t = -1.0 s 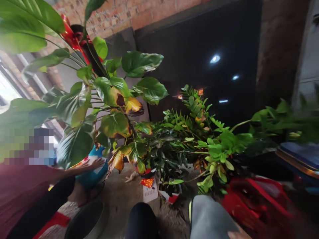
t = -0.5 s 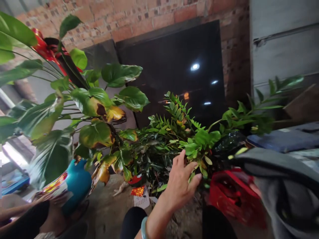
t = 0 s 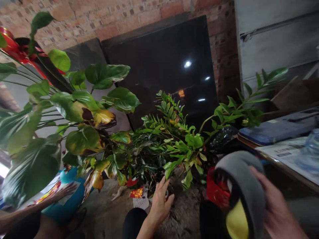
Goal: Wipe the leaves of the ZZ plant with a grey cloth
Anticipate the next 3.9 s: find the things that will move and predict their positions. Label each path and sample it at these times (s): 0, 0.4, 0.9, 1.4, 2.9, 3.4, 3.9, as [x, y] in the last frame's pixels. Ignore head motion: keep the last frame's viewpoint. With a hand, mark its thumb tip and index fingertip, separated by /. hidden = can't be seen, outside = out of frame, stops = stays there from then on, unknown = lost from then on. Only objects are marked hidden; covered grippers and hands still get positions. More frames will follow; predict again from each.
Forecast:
grey cloth with yellow lining: [242, 193] [195, 207] [193, 195] [215, 166] [189, 192] [196, 220] [171, 222]
left hand: [170, 196]/[171, 180] [168, 205]/[170, 186] [169, 209]/[172, 192] [171, 212]/[174, 193] [173, 211]/[175, 194] [161, 208]/[163, 199] outside/[160, 196]
right hand: [248, 162]/[237, 163] [207, 192]/[204, 191] [197, 180]/[195, 180] [219, 159]/[218, 158] [192, 173]/[189, 177] [203, 210]/[199, 210] [171, 218]/[171, 211]

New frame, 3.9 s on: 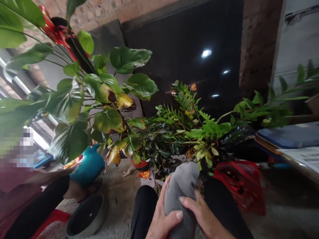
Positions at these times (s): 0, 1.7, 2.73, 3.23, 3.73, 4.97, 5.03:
grey cloth with yellow lining: [181, 198] [162, 179] [163, 166] [161, 163] [166, 175] [161, 165] [165, 179]
left hand: [178, 211]/[172, 177] [158, 183]/[154, 167] [161, 166]/[160, 155] [159, 155]/[157, 151] [164, 170]/[162, 162] [164, 163]/[161, 155] [165, 176]/[164, 167]

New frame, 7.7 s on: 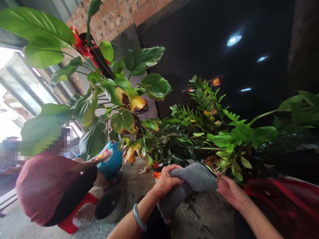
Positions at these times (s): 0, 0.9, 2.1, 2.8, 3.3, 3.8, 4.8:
grey cloth with yellow lining: [186, 185] [174, 162] [163, 194] [174, 156] [176, 150] [188, 176] [182, 182]
left hand: [182, 177]/[182, 167] [174, 166]/[173, 156] [160, 182]/[160, 176] [167, 162]/[164, 152] [172, 153]/[171, 144] [174, 172]/[175, 165] [172, 185]/[176, 176]

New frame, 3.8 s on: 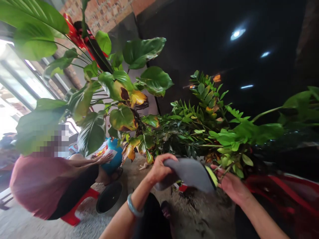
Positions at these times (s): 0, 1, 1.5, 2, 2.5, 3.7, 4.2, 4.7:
grey cloth with yellow lining: [188, 174] [182, 180] [166, 201] [173, 192] [181, 168] [177, 191] [170, 188] [152, 174]
left hand: [174, 170]/[176, 163] [172, 183]/[176, 173] [165, 184]/[163, 179] [173, 187]/[172, 177] [181, 170]/[181, 160] [173, 187]/[176, 176] [168, 186]/[171, 175] [147, 174]/[147, 164]
right hand: [218, 168]/[212, 167] [216, 171]/[212, 168] [215, 170]/[213, 169] [210, 177]/[212, 175] [210, 176]/[213, 175] [212, 179]/[215, 176] [213, 179]/[216, 175] [210, 177]/[213, 174]

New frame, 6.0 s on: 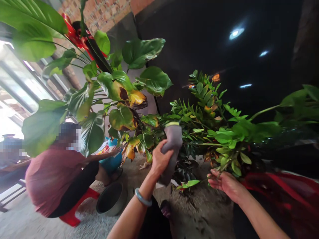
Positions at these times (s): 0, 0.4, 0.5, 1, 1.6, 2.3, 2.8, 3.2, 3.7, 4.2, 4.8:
grey cloth with yellow lining: [171, 149] [174, 137] [177, 144] [160, 151] [155, 171] [160, 174] [170, 151] [171, 139] [170, 141] [162, 148] [150, 157]
left hand: [171, 153]/[170, 144] [171, 143]/[170, 131] [173, 150]/[176, 138] [162, 154]/[163, 143] [154, 167]/[155, 157] [160, 164]/[159, 158] [167, 153]/[166, 144] [170, 141]/[169, 133] [169, 143]/[169, 135] [160, 147]/[159, 139] [151, 154]/[150, 147]

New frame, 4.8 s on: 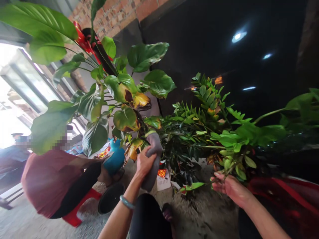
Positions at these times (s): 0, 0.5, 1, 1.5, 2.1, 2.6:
grey cloth with yellow lining: [153, 158] [155, 156] [171, 142] [175, 142] [174, 147] [168, 153]
left hand: [154, 155]/[153, 148] [154, 153]/[153, 145] [169, 140]/[168, 133] [171, 142]/[171, 134] [172, 147]/[172, 139] [166, 152]/[166, 144]

